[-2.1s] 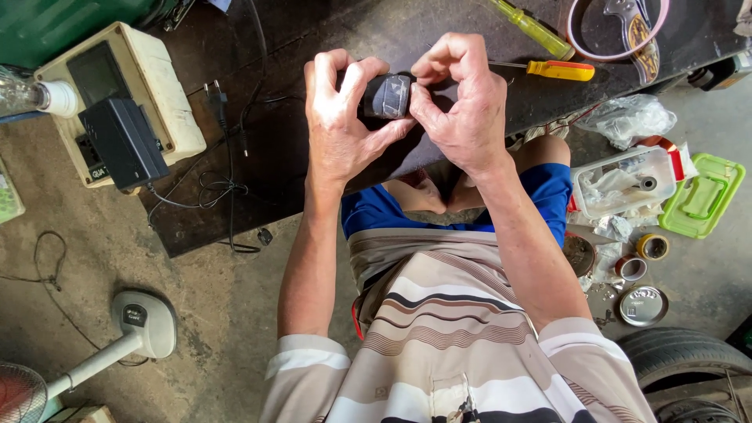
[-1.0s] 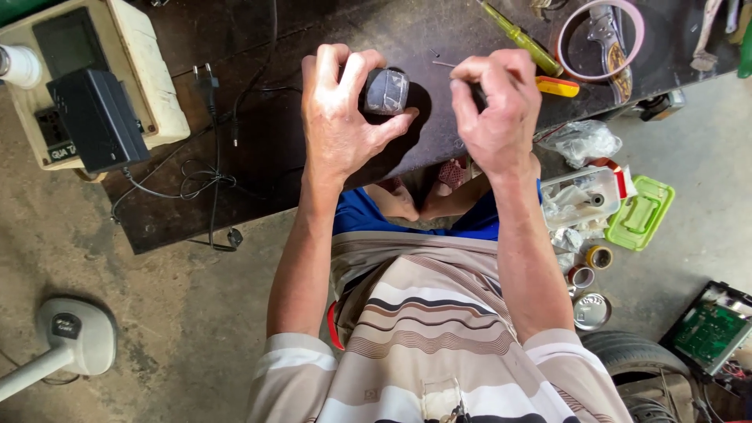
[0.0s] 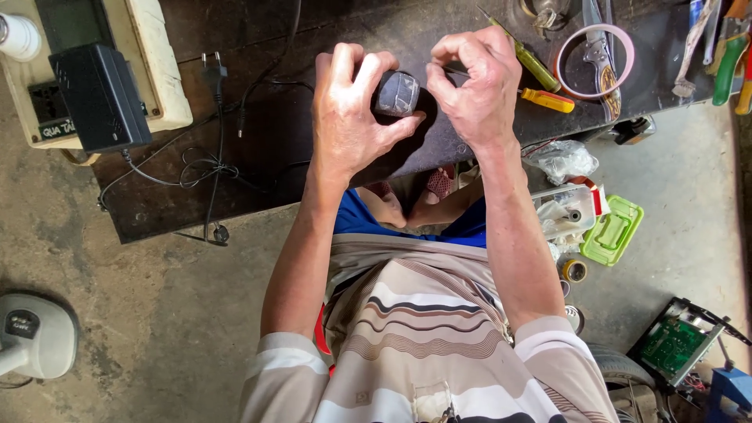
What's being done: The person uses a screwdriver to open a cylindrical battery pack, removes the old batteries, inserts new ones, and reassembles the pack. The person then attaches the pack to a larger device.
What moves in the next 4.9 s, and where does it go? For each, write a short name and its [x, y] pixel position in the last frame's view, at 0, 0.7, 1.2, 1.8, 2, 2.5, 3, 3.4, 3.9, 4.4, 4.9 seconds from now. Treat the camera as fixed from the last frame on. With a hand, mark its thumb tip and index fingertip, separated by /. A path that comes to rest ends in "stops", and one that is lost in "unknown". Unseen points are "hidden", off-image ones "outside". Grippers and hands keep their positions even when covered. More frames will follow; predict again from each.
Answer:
black battery holder with green cells: hidden hidden [410, 107] [426, 135] [418, 138] [431, 186] [436, 252] [436, 262] [438, 274] [434, 282] [434, 279]
grey battery pack cap: [396, 93] [398, 95] [439, 104] [472, 110] [483, 105] [515, 134] [473, 269] [470, 274] [469, 280] [474, 286] [468, 277]
yellow-handled screwdriver: [531, 96] [590, 118] [568, 100] [568, 100] [568, 100] [568, 100] hidden hidden hidden hidden hidden
left hand: [420, 111]/[393, 72] [428, 123]/[395, 75] [433, 133]/[415, 85] [437, 156]/[417, 127] [427, 157]/[410, 127] [440, 215]/[430, 168] [440, 271]/[429, 234] [438, 280]/[434, 242] [440, 290]/[434, 271] [445, 291]/[432, 267] [442, 291]/[443, 277]
right hand: [433, 64]/[437, 57] [515, 80]/[509, 83] [433, 122]/[439, 76] [474, 72]/[463, 94] [509, 54]/[476, 90] [548, 88]/[507, 115] [468, 254]/[453, 235] [460, 261]/[447, 243] [449, 282]/[444, 261] [452, 292]/[447, 279] [449, 282]/[443, 264]

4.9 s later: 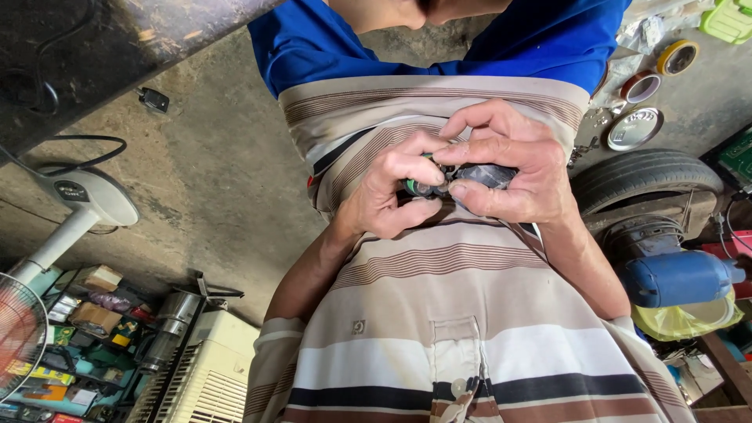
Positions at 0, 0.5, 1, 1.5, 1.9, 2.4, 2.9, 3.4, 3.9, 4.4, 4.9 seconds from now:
black battery holder with green cells: [425, 182] [431, 171] [433, 166] [432, 143] [474, 143] [457, 149] [447, 160] [444, 169] [437, 188] [450, 169] [436, 152]
grey battery pack cap: [484, 176] [483, 167] [480, 158] [514, 124] [519, 171] [546, 140] [523, 147] [532, 149] [537, 155] [551, 135] [514, 127]
left hand: [438, 200]/[441, 179] [444, 172]/[448, 154] [438, 181]/[450, 139] [437, 172]/[426, 119] [477, 166]/[487, 116] [463, 175]/[469, 131] [449, 188]/[460, 138] [443, 195]/[447, 153] [431, 209]/[433, 173] [447, 194]/[450, 154] [446, 183]/[446, 136]
right hand: [450, 185]/[442, 155] [442, 176]/[446, 144] [443, 153]/[454, 145] [553, 71]/[498, 98] [518, 141]/[502, 108] [601, 88]/[529, 109] [595, 110]/[513, 124] [616, 115]/[526, 129] [623, 118]/[531, 139] [609, 87]/[542, 108] [570, 87]/[507, 96]

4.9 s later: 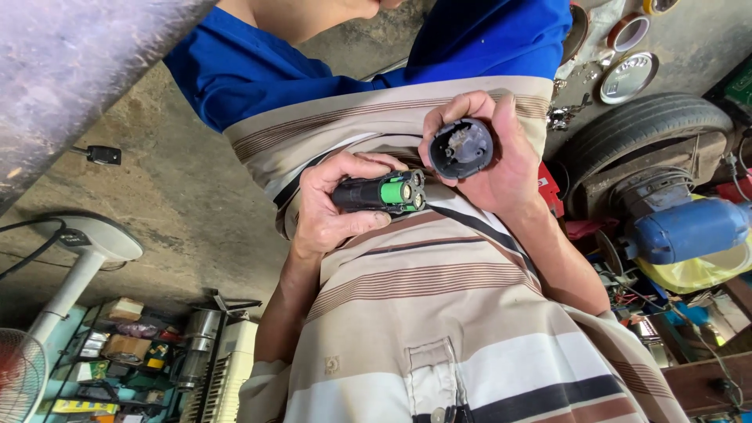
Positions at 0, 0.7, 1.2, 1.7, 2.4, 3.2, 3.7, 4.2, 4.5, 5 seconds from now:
black battery holder with green cells: [378, 194] [356, 179] [354, 176] [354, 176] [353, 179] [345, 208] [354, 189] [354, 191] [351, 185] [371, 195]
grey battery pack cap: [462, 148] [452, 152] [446, 152] [439, 149] [438, 156] [430, 176] [431, 161] [416, 165] [411, 163] [439, 157]
left hand: [393, 226]/[387, 174] [372, 211]/[365, 162] [366, 205]/[359, 159] [369, 208]/[363, 161] [367, 209]/[359, 163] [344, 233]/[338, 191] [379, 205]/[362, 168] [375, 194]/[363, 164] [373, 192]/[358, 157] [389, 197]/[354, 168]
right hand: [514, 98]/[450, 114] [475, 184]/[437, 124] [459, 187]/[439, 126] [453, 187]/[433, 124] [447, 201]/[432, 128] [437, 221]/[425, 153] [433, 199]/[424, 134] [407, 199]/[400, 139] [410, 197]/[397, 136] [453, 179]/[434, 131]

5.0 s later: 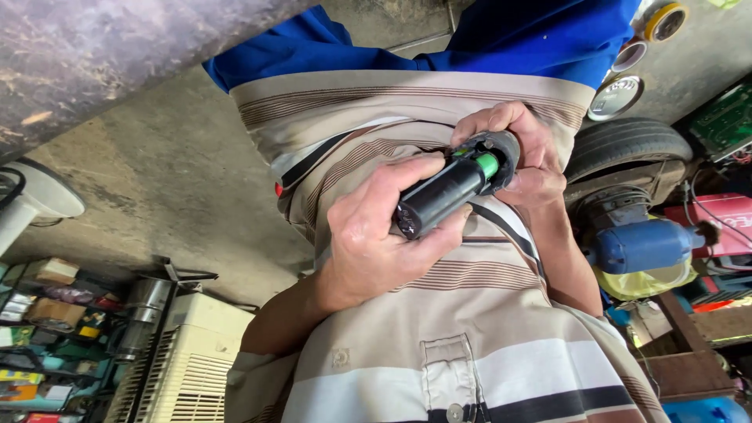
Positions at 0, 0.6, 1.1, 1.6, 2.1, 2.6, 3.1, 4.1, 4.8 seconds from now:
black battery holder with green cells: [444, 194] [455, 202] [355, 195] [364, 183] [379, 186] [380, 179] [405, 191] [436, 183] [419, 171]
grey battery pack cap: [493, 157] [480, 154] [490, 158] [483, 154] [484, 164] [468, 166] [470, 161] [468, 153] [459, 150]
left hand: [459, 198]/[435, 161] [464, 217]/[452, 178] [370, 221]/[327, 168] [379, 204]/[344, 155] [385, 211]/[358, 159] [372, 200]/[371, 144] [422, 216]/[385, 167] [456, 196]/[437, 157] [431, 188]/[411, 146]
right hand: [506, 183]/[493, 129] [501, 182]/[491, 134] [522, 170]/[495, 123] [513, 167]/[490, 123] [507, 177]/[494, 131] [495, 185]/[485, 132] [491, 184]/[480, 132] [476, 184]/[475, 128] [459, 179]/[465, 127]

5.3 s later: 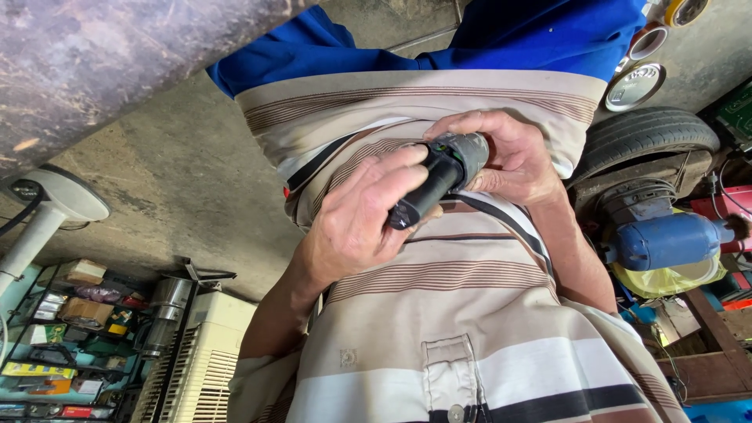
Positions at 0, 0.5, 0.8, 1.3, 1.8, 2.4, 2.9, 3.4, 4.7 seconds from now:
black battery holder with green cells: [424, 189] [432, 202] [430, 202] [433, 207] [428, 195] [420, 162] [393, 157] hidden hidden
grey battery pack cap: [463, 156] [462, 160] [461, 160] [457, 163] [456, 167] [463, 150] [449, 155] [415, 172] hidden
left hand: [434, 203]/[425, 168] [419, 213]/[418, 192] [424, 213]/[424, 185] [422, 223]/[433, 198] [431, 208]/[422, 174] [426, 189]/[407, 137] [390, 175]/[396, 136] [396, 140]/[424, 128] unknown
right hand: [468, 186]/[452, 130] [471, 190]/[457, 139] [468, 188]/[454, 139] [459, 195]/[450, 144] [452, 204]/[441, 141] [452, 189]/[450, 116] [439, 198]/[463, 122] [380, 205]/[405, 131] unknown

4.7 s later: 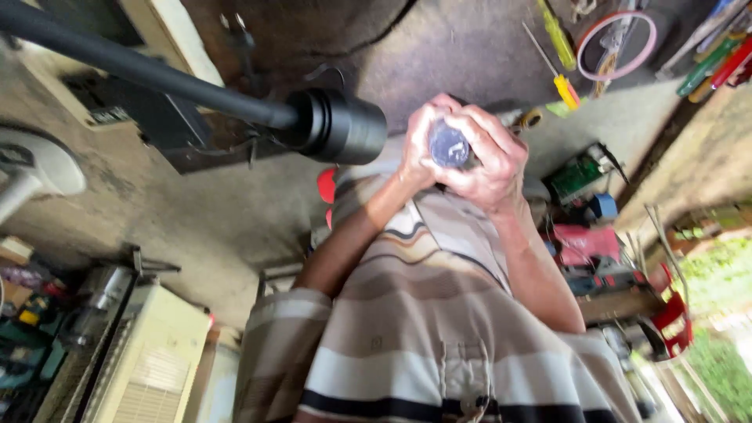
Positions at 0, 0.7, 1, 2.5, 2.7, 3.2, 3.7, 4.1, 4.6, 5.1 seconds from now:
grey battery pack cap: [449, 143] [453, 150] [452, 160] [450, 175] [452, 181] [452, 182] [450, 178] [462, 169] [456, 174] [463, 169]
left hand: [447, 136]/[457, 121] [458, 123]/[464, 130] [458, 139]/[460, 142] [443, 153]/[453, 160] [449, 154]/[461, 162] [444, 157]/[456, 167] [447, 157]/[466, 160] [459, 168]/[464, 171] [461, 179]/[466, 155] [472, 177]/[479, 144]
right hand: [419, 154]/[450, 116] [432, 158]/[450, 123] [428, 168]/[444, 137] [428, 183]/[443, 153] [429, 186]/[446, 158] [434, 181]/[441, 158] [432, 174]/[444, 155] [452, 163]/[462, 151] [437, 171]/[453, 147] [452, 158]/[457, 149]

